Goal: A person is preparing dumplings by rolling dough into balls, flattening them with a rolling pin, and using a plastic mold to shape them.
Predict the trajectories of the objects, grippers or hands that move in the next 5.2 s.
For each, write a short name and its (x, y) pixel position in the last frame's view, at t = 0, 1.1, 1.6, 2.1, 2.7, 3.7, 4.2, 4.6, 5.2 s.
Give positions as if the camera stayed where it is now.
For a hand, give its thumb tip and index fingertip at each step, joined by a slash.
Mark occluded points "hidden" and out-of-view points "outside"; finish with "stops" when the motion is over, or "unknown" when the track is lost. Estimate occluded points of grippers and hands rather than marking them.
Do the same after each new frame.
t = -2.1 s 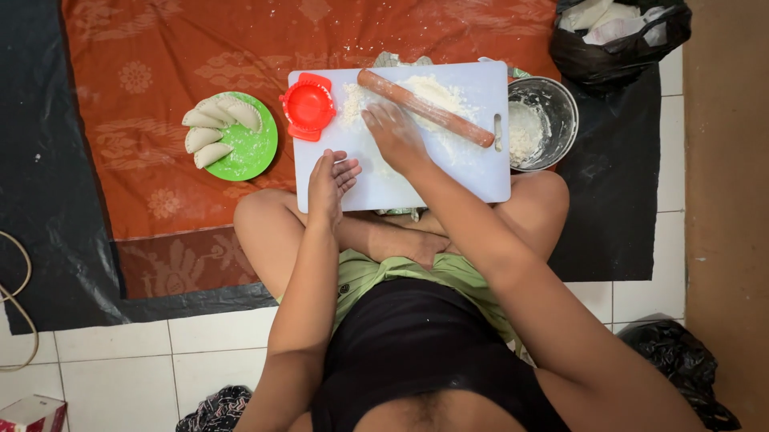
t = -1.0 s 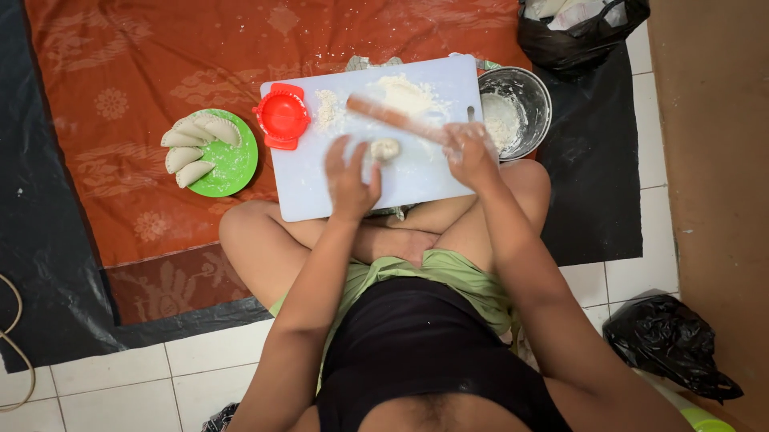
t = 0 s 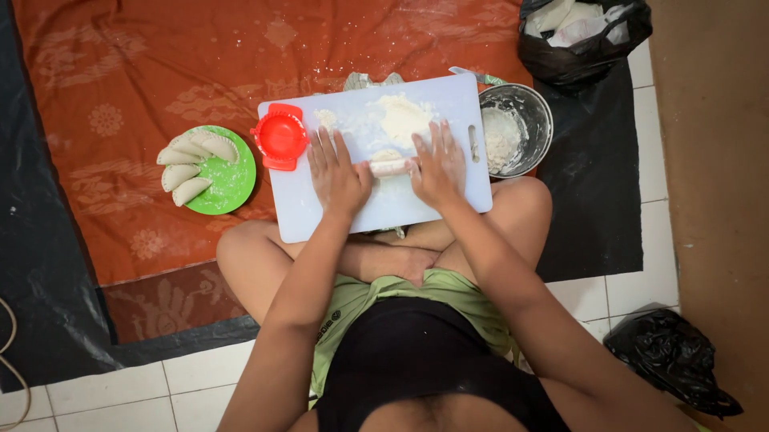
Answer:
wooden rolling pin: (388, 167) (421, 151) (423, 133) (422, 144) (385, 170) (394, 188) (394, 183) (389, 154) (390, 153)
piece of white dough: (387, 160) (391, 164) (388, 177) stops
left hand: (366, 164)/(336, 133) (394, 195)/(390, 178) (384, 170)/(382, 173) (373, 184)/(368, 168) (359, 140)/(335, 118) (376, 182)/(355, 155) (376, 175)/(351, 150) (369, 128)/(342, 103) (371, 120)/(341, 96)
right hand: (407, 162)/(415, 138) (450, 182)/(457, 164) (448, 156)/(454, 135) (451, 169)/(456, 148) (402, 140)/(415, 116) (413, 182)/(420, 156) (415, 177)/(424, 150) (406, 116)/(417, 91) (404, 108)/(415, 81)

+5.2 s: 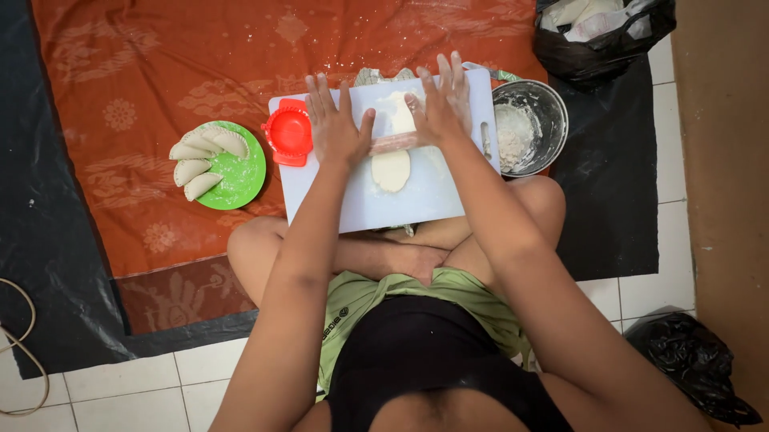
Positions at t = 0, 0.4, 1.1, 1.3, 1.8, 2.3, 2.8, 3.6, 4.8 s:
wooden rolling pin: (393, 143) (401, 185) (447, 128) (440, 138) (400, 184) (401, 196) (404, 199) (406, 192) (406, 177)
piece of white dough: (390, 168) (390, 168) (402, 162) (403, 186) stops
left hand: (373, 109)/(343, 84) (390, 197)/(358, 163) (400, 166)/(395, 168) (374, 169)/(379, 165) (384, 167)/(356, 141) (383, 189)/(356, 162) (384, 194)/(356, 163) (391, 190)/(360, 159) (398, 179)/(363, 152)
right hand: (407, 97)/(419, 69) (422, 193)/(427, 164) (467, 180)/(484, 161) (462, 187)/(478, 165) (423, 173)/(430, 141) (419, 190)/(426, 159) (419, 191)/(427, 164) (427, 193)/(434, 159) (423, 167)/(435, 138)

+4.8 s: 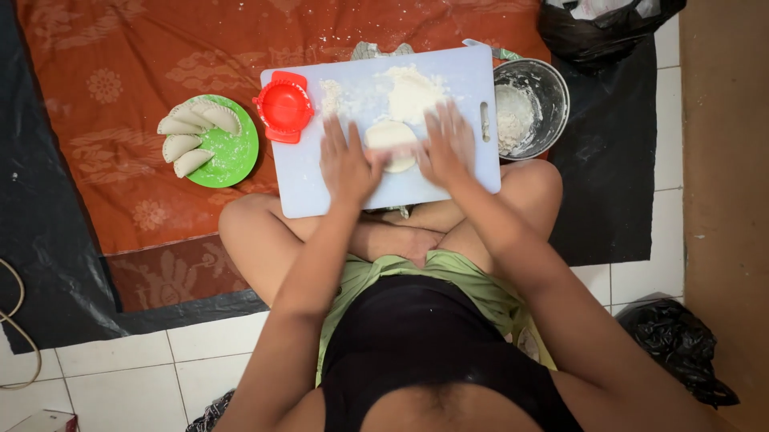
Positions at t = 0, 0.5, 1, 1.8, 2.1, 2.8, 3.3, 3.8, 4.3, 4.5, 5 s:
wooden rolling pin: (395, 152) (392, 125) (400, 155) (445, 109) (445, 110) (392, 142) (395, 168) (393, 157) (390, 131) (391, 154) (409, 136)
left hand: (387, 153)/(352, 125) (374, 93)/(341, 65) (390, 173)/(356, 139) (399, 156)/(388, 148) (362, 142)/(374, 141) (367, 111)/(343, 85) (376, 174)/(346, 148) (368, 156)/(342, 127) (361, 100)/(336, 76) (372, 155)/(348, 129) (338, 154)/(327, 140)
right hand: (412, 143)/(426, 112) (411, 75)/(427, 49) (428, 151)/(435, 128) (470, 160)/(486, 139) (464, 167)/(477, 145) (417, 110)/(427, 81) (419, 167)/(424, 134) (416, 152)/(422, 122) (412, 83)/(420, 63) (418, 136)/(424, 112) (440, 165)/(455, 145)

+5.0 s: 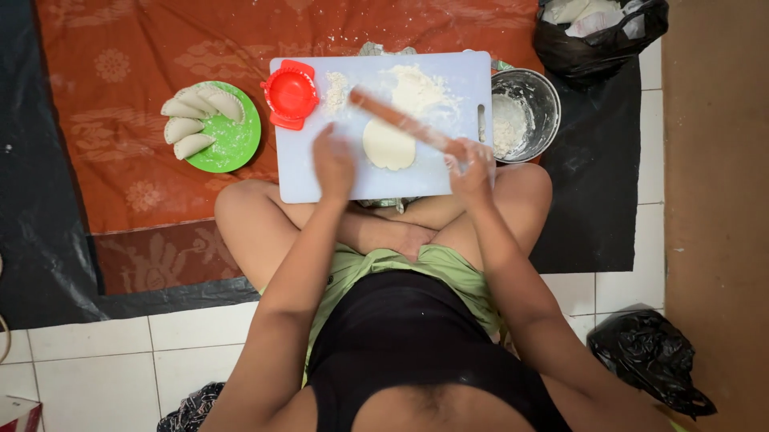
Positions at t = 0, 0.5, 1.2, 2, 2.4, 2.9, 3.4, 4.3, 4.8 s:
wooden rolling pin: (413, 127) (467, 85) (407, 157) (400, 171) (401, 126) (401, 169) (464, 100) (413, 158) (409, 122)
piece of white dough: (389, 142) (396, 137) (398, 146) (398, 146) (398, 146) (398, 146) (401, 140) stops
left hand: (343, 140)/(333, 126) (394, 126)/(389, 122) (388, 151)/(366, 126) (385, 179)/(351, 146) (376, 94)/(343, 60) (387, 187)/(366, 154) (409, 165)/(402, 155) (380, 149)/(364, 131) (388, 83)/(365, 62)
right hand: (443, 158)/(458, 139) (461, 144)/(478, 135) (441, 181)/(443, 159) (426, 181)/(432, 153) (428, 78)/(431, 60) (433, 176)/(426, 155) (481, 152)/(497, 129) (449, 171)/(444, 153) (428, 91)/(439, 61)

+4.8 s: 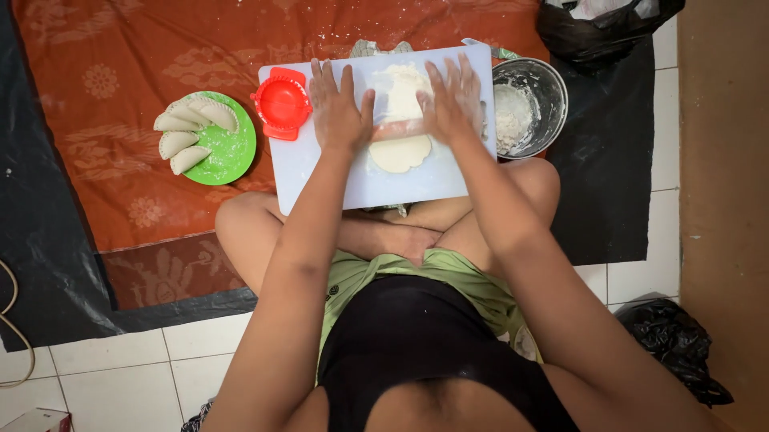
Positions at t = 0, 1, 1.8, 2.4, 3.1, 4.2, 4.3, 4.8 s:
wooden rolling pin: (399, 128) (438, 101) (410, 185) (393, 159) (390, 143) (400, 169) (402, 173) (449, 96)
piece of white dough: (400, 145) (398, 144) (394, 160) stops
left hand: (374, 92)/(349, 69) (396, 143)/(370, 113) (390, 183)/(372, 167) (367, 130)/(348, 112) (361, 104)/(331, 73) (387, 179)/(355, 146) (392, 187)/(364, 154) (409, 174)/(401, 169)
right hand: (417, 94)/(427, 62) (461, 151)/(477, 131) (455, 195)/(447, 179) (414, 115)/(425, 85) (413, 90)/(425, 50) (422, 165)/(419, 138) (425, 180)/(422, 155) (475, 143)/(489, 125)

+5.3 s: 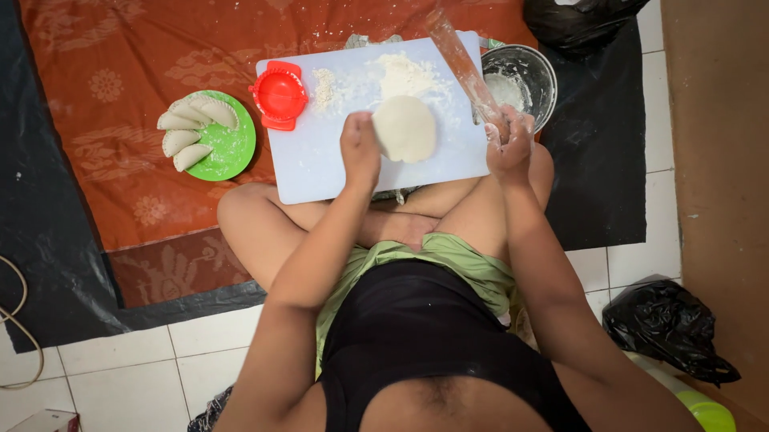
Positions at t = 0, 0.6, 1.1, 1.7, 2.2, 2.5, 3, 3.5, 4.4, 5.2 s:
wooden rolling pin: (466, 72) (398, 152) (396, 145) (382, 117) (387, 115) (391, 132) (406, 120) (442, 79) (415, 124) (397, 135)
piece of white dough: (404, 128) (387, 132) (387, 132) (387, 132) (387, 132) (387, 132) (387, 132) (387, 128) (395, 137) (395, 137)
left hand: (363, 115)/(374, 119) (372, 144)/(352, 122) (379, 136)/(344, 100) (356, 84)/(327, 57) (364, 78)/(331, 50) (371, 124)/(338, 96) (331, 135)/(314, 122) (376, 119)/(361, 114) (378, 145)/(363, 127) (372, 120)/(352, 94)
right hand: (483, 124)/(502, 107) (412, 159)/(417, 138) (424, 135)/(430, 99) (413, 72)/(415, 34) (410, 62)/(418, 30) (416, 113)/(426, 82) (442, 143)/(455, 119) (461, 130)/(483, 111) (453, 155)/(463, 131) (425, 122)/(429, 89)

